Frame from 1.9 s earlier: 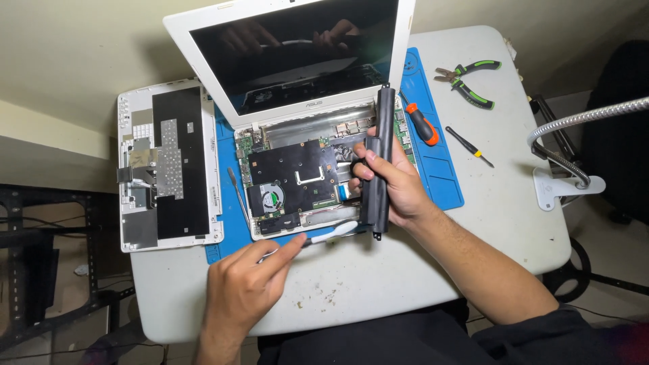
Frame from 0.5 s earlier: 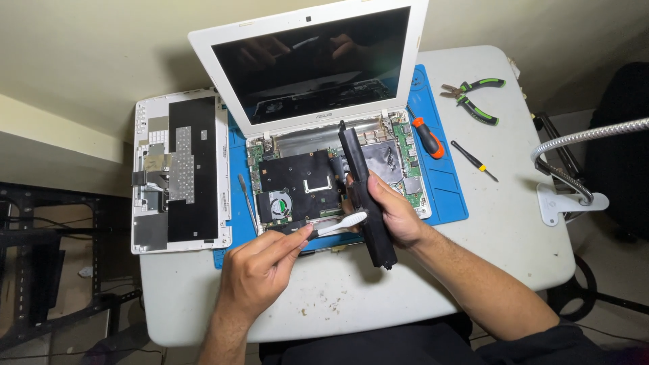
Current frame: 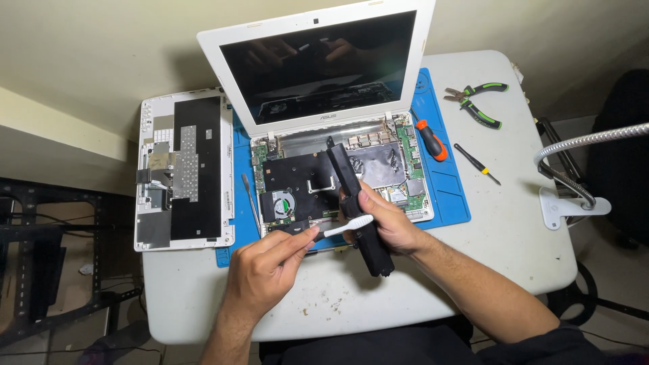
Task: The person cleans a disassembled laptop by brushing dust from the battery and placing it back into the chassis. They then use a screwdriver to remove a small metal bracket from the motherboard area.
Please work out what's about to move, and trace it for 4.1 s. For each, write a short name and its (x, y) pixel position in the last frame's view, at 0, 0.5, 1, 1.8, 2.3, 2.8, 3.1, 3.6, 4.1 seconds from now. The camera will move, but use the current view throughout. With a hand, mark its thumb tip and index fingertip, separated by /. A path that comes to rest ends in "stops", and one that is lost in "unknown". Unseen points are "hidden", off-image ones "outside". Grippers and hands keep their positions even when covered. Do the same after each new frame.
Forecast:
black laptop battery: (359, 208) (365, 204) (362, 222) (366, 225) (366, 229) (359, 220) (355, 219) (356, 218) (361, 203)
white and black toothbrush: (318, 235) (323, 240) (311, 231) (312, 229) (291, 212) (280, 212) (284, 215) (279, 222) (288, 229)
left hand: (310, 244)/(317, 229) (313, 250)/(320, 236) (298, 240)/(304, 225) (300, 238)/(308, 227) (277, 224)/(283, 212) (265, 230)/(267, 211) (272, 233)/(278, 215) (265, 239)/(270, 221) (274, 247)/(282, 229)
right hand: (360, 193)/(338, 197) (368, 189)/(342, 177) (372, 204)/(342, 231) (365, 195)/(357, 231) (359, 197)/(360, 236) (346, 216)/(348, 219) (345, 221)/(357, 221) (348, 222)/(359, 222) (356, 208)/(363, 208)

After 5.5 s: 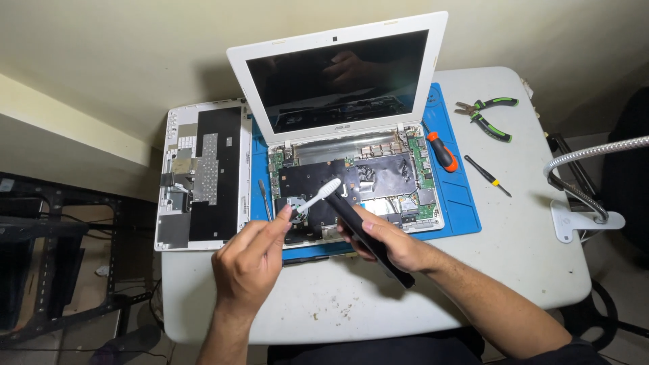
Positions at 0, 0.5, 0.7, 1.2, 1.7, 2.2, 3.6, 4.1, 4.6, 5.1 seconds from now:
black laptop battery: (370, 237) (371, 237) (374, 221) (396, 197) (399, 173) (361, 183) (342, 143) (350, 144) stops
white and black toothbrush: (297, 211) (308, 218) (348, 252) (361, 291) (357, 290) stops
left hand: (286, 223)/(290, 213) (300, 230)/(302, 220) (335, 263)/(345, 247) (349, 297)/(361, 286) (360, 298)/(360, 278) (314, 188)/(318, 175) (306, 143)/(309, 136) (320, 158)/(313, 130) (319, 161)/(313, 138) (318, 163)/(316, 140)
right hand: (362, 223)/(339, 232) (377, 215)/(339, 226) (407, 191)/(348, 211) (407, 167)/(392, 184) (422, 155)/(410, 147) (390, 173)/(393, 169) (411, 153)/(410, 150) (418, 154)/(417, 146) (415, 158)/(414, 154) (415, 159)/(413, 154)

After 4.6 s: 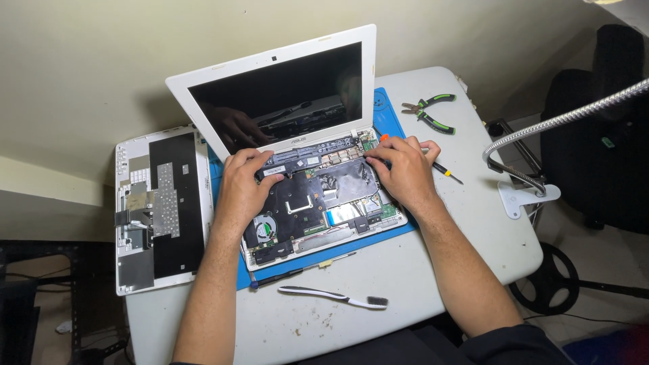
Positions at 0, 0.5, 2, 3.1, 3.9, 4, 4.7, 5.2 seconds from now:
black laptop battery: (307, 155) (310, 154) (295, 159) stops
left hand: (279, 176)/(270, 155) (278, 179)/(273, 155) (240, 174)/(229, 156) (250, 191)/(245, 181) (249, 189)/(249, 184) stops
right hand: (370, 161)/(369, 157) (370, 161)/(369, 157) (326, 158)/(310, 148) (322, 163)/(305, 155) (317, 163)/(297, 155) (318, 162)/(298, 154) (322, 159)/(301, 151) (325, 163)/(302, 158)

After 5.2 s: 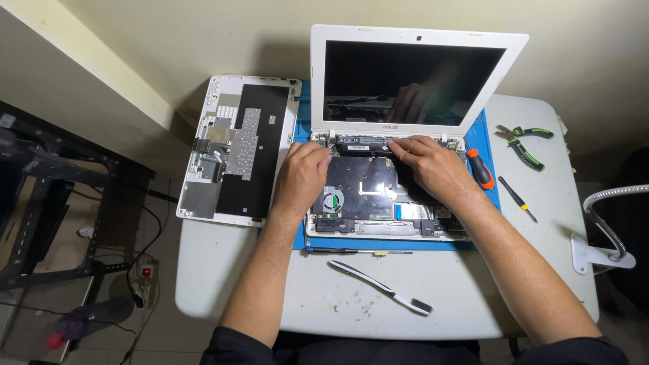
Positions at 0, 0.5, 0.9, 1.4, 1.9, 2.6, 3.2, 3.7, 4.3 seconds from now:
left hand: (329, 157)/(331, 152) (350, 160)/(355, 144) (359, 164)/(360, 148) (354, 167)/(359, 148) (317, 159)/(334, 146) (331, 160)/(351, 154) (345, 166)/(359, 154) (347, 165)/(360, 153) (339, 167)/(358, 150)
right hand: (412, 157)/(390, 146) (412, 164)/(388, 149) (415, 166)/(391, 145) (407, 177)/(391, 147) (397, 182)/(375, 155) (402, 177)/(376, 156) (435, 175)/(420, 152) (469, 167)/(455, 146) (458, 160)/(446, 151)

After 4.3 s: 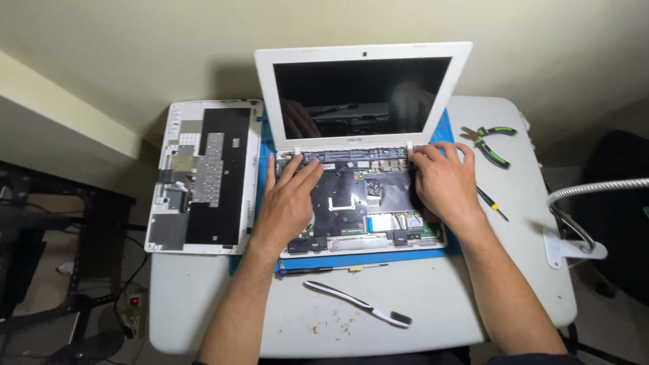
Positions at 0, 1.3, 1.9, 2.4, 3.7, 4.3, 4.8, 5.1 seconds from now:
thin screwdriver with blue cap and yellow tape: (333, 269) (333, 269) (335, 270) (325, 175) (344, 208) (347, 208) (339, 202) (338, 201)
left hand: (304, 188)/(321, 169) (311, 186)/(321, 176) (329, 277)/(328, 269) (319, 183)/(320, 176) (341, 208)/(344, 204) (346, 209)/(348, 203) (339, 204)/(339, 200) (335, 204)/(336, 201)
right hand: (424, 169)/(412, 161) (401, 181)/(389, 171) (404, 186)/(386, 169) (436, 165)/(432, 150) (375, 202)/(373, 195) (377, 200)/(376, 199) (395, 186)/(393, 188) (409, 177)/(410, 174)

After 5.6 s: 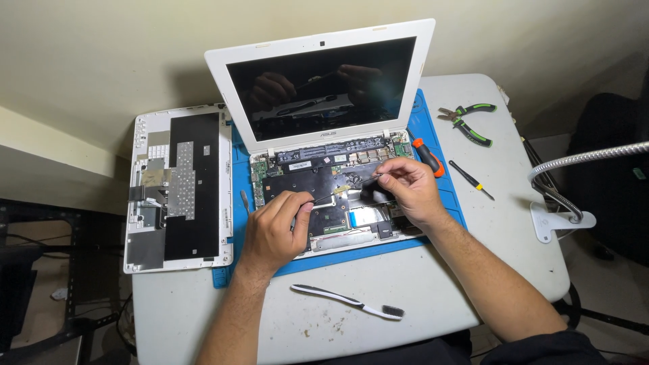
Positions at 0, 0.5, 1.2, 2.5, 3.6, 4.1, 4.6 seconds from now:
thin screwdriver with blue cap and yellow tape: (317, 199) (317, 197) (324, 205) (320, 197) (325, 185) (252, 171) (292, 185)
left hand: (310, 204)/(314, 201) (312, 201)/(313, 198) (324, 208)/(324, 203) (314, 204)/(316, 201) (291, 193)/(288, 192) (205, 178)/(215, 178) (250, 178)/(253, 180)
right hand: (379, 171)/(381, 167) (364, 186)/(366, 184) (352, 194)/(351, 193) (386, 165)/(380, 162) (389, 167)/(386, 161) (368, 176)/(368, 165) (362, 184)/(360, 174)

